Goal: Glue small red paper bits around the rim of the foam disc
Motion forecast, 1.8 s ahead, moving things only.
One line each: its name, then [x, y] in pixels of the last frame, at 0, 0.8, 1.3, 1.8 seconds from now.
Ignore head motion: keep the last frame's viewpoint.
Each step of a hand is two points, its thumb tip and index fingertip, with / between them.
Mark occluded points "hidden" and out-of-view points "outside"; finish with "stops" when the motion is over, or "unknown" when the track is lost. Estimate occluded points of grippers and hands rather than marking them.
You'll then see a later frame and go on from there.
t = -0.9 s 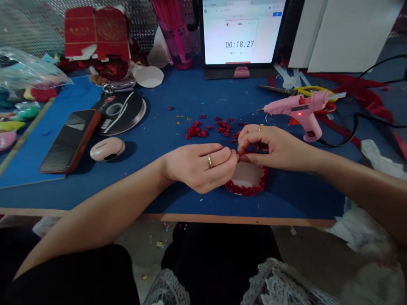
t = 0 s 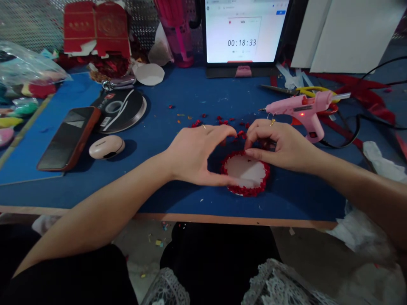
white foam disc with red paper rim: [245, 174] [254, 172] stops
left hand: [236, 180]/[236, 139] [230, 179]/[247, 145] stops

